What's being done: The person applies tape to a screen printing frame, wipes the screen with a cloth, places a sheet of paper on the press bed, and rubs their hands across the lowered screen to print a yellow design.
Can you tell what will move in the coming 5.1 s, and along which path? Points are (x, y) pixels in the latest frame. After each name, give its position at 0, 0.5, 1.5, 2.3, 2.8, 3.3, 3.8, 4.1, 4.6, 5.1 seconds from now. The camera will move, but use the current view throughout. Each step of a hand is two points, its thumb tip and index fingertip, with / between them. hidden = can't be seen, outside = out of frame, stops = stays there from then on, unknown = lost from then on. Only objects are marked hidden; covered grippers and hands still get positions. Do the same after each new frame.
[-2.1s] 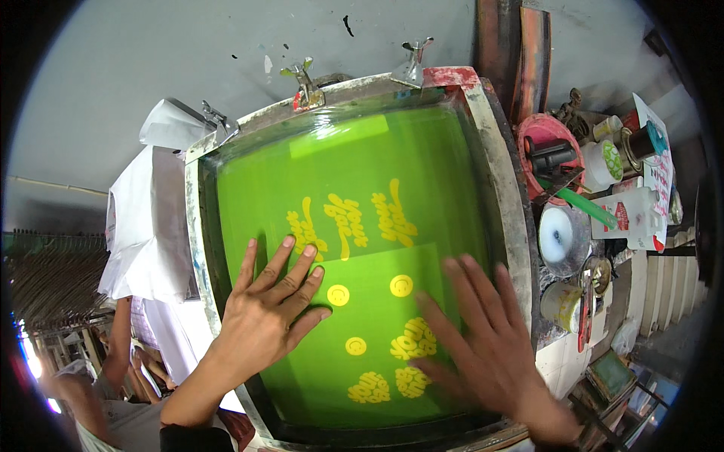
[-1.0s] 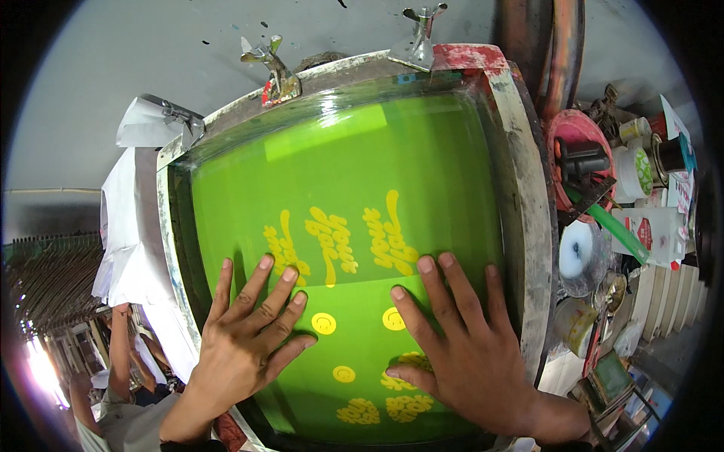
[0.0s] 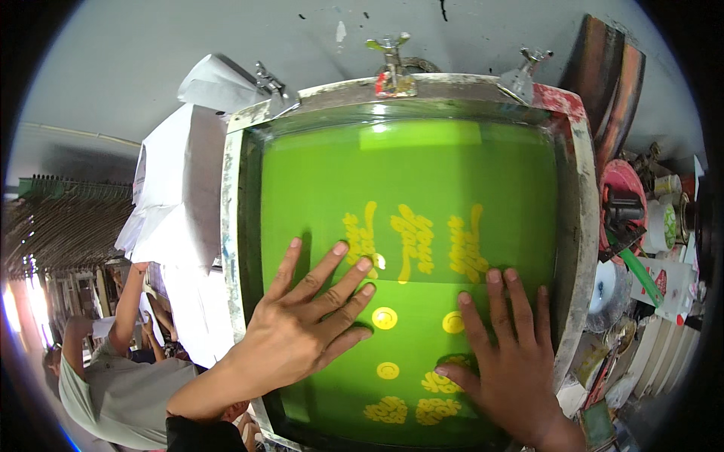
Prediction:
left hand: (361, 341)/(363, 297) (367, 340)/(366, 298) (360, 334)/(356, 299) (356, 332)/(350, 298) (359, 330)/(356, 295) (361, 315)/(361, 281) (368, 309)/(365, 278) (368, 308)/(366, 278) (379, 308)/(370, 271) (387, 303)/(375, 272)
right hand: (441, 374)/(469, 302) (444, 374)/(474, 301) (435, 376)/(464, 306) (432, 377)/(457, 303) (434, 375)/(461, 301) (433, 363)/(463, 288) unknown

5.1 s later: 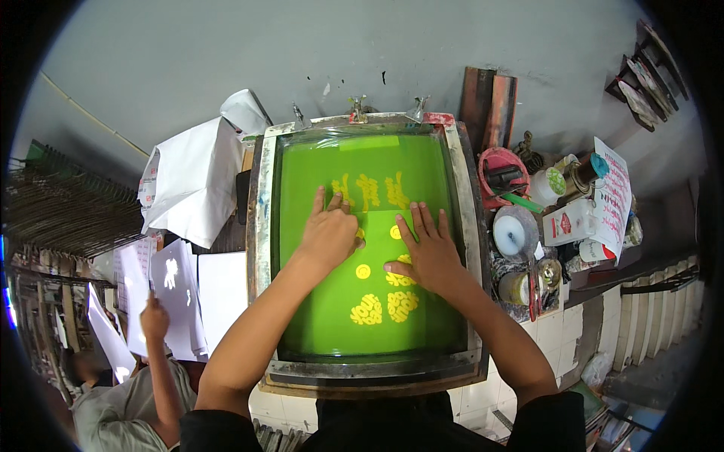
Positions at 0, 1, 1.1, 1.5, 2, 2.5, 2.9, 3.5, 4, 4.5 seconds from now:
green screen printing frame: (366, 236) (366, 236) (366, 236) (366, 236) (366, 236) (366, 236) (361, 220) outside outside outside
left hand: (356, 244)/(346, 226) (356, 242)/(346, 223) (353, 292)/(346, 271) (378, 398)/(372, 381) (389, 389)/(372, 367) stops
right hand: (386, 269)/(402, 216) (360, 306)/(386, 255) (359, 307)/(386, 256) (356, 303)/(383, 252) (354, 303)/(383, 251) (397, 363)/(407, 337) (456, 370)/(461, 349) unknown

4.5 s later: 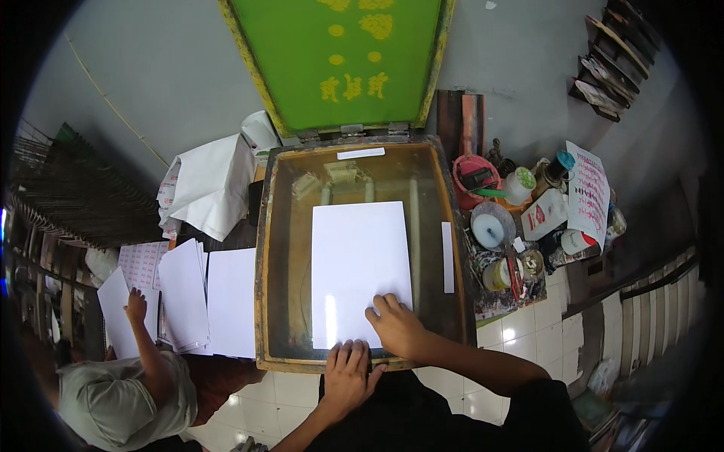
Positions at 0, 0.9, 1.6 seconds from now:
left hand: (383, 366)/(367, 345) (397, 242)/(398, 218) (397, 245)/(397, 221)
right hand: (381, 329)/(374, 315) (378, 329)/(370, 312) (453, 234)/(448, 224)

